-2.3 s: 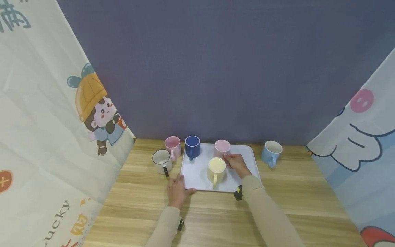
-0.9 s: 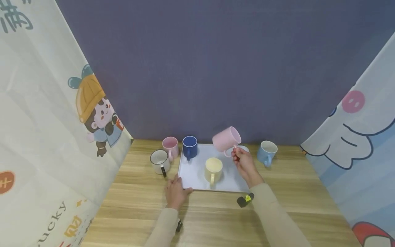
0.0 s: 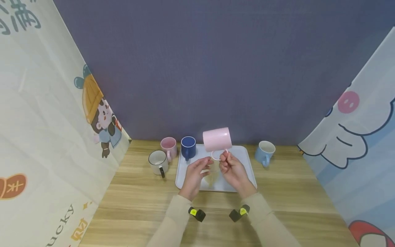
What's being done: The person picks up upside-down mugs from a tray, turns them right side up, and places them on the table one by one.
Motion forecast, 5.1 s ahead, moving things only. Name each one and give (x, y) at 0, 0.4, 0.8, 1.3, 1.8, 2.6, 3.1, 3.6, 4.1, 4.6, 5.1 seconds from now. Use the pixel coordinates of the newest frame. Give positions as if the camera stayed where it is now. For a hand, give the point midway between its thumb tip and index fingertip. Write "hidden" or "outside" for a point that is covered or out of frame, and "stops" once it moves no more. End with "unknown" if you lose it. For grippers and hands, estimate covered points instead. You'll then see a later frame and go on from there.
large pink mug: (217, 139) (215, 142) (214, 148) (207, 154) (194, 157) (148, 160) (138, 172) (142, 175) stops
left hand: (211, 160) (212, 159) (214, 164) (209, 169) (194, 172) (149, 175) (139, 184) (145, 188) (146, 188) (151, 186) (203, 184)
right hand: (230, 154) (226, 158) (224, 164) (238, 171) (260, 183) stops

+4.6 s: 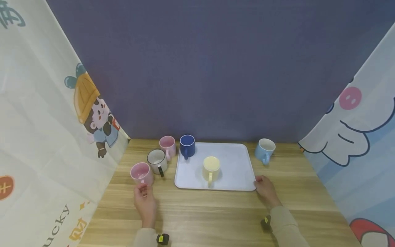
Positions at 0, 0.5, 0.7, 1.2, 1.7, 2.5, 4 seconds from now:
pale yellow mug: (211, 168) (211, 168) (211, 168) (212, 167) (212, 169) (211, 169) (217, 160)
left hand: (149, 186) (203, 183) (209, 180) (214, 179) (212, 178) (211, 175) (213, 167)
right hand: (259, 183) (258, 183) (259, 184) (259, 184) (259, 184) (259, 184) (239, 180)

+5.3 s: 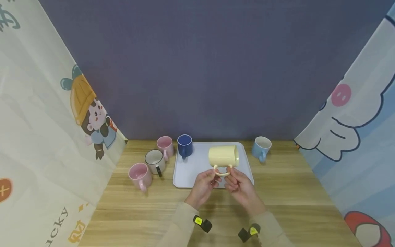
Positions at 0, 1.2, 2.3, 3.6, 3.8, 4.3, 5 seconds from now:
pale yellow mug: (223, 156) (262, 159) (275, 164) stops
left hand: (219, 173) (203, 172) (183, 180) (184, 157) (185, 155) (187, 153) (190, 152)
right hand: (232, 172) (262, 170) (276, 174) (255, 178) stops

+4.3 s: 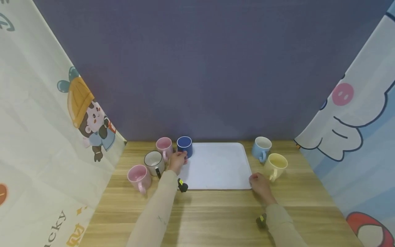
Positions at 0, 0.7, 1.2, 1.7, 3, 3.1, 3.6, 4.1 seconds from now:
dark blue mug: (185, 147) (191, 146) (195, 141) (196, 140) (215, 156) (215, 157) (235, 160) (257, 170)
left hand: (187, 154) (190, 154) (191, 151) (191, 151) (217, 175) (219, 176) (205, 177) (196, 181)
right hand: (254, 180) (253, 180) (254, 180) (254, 178) (230, 169) (232, 170) (247, 174) (266, 182)

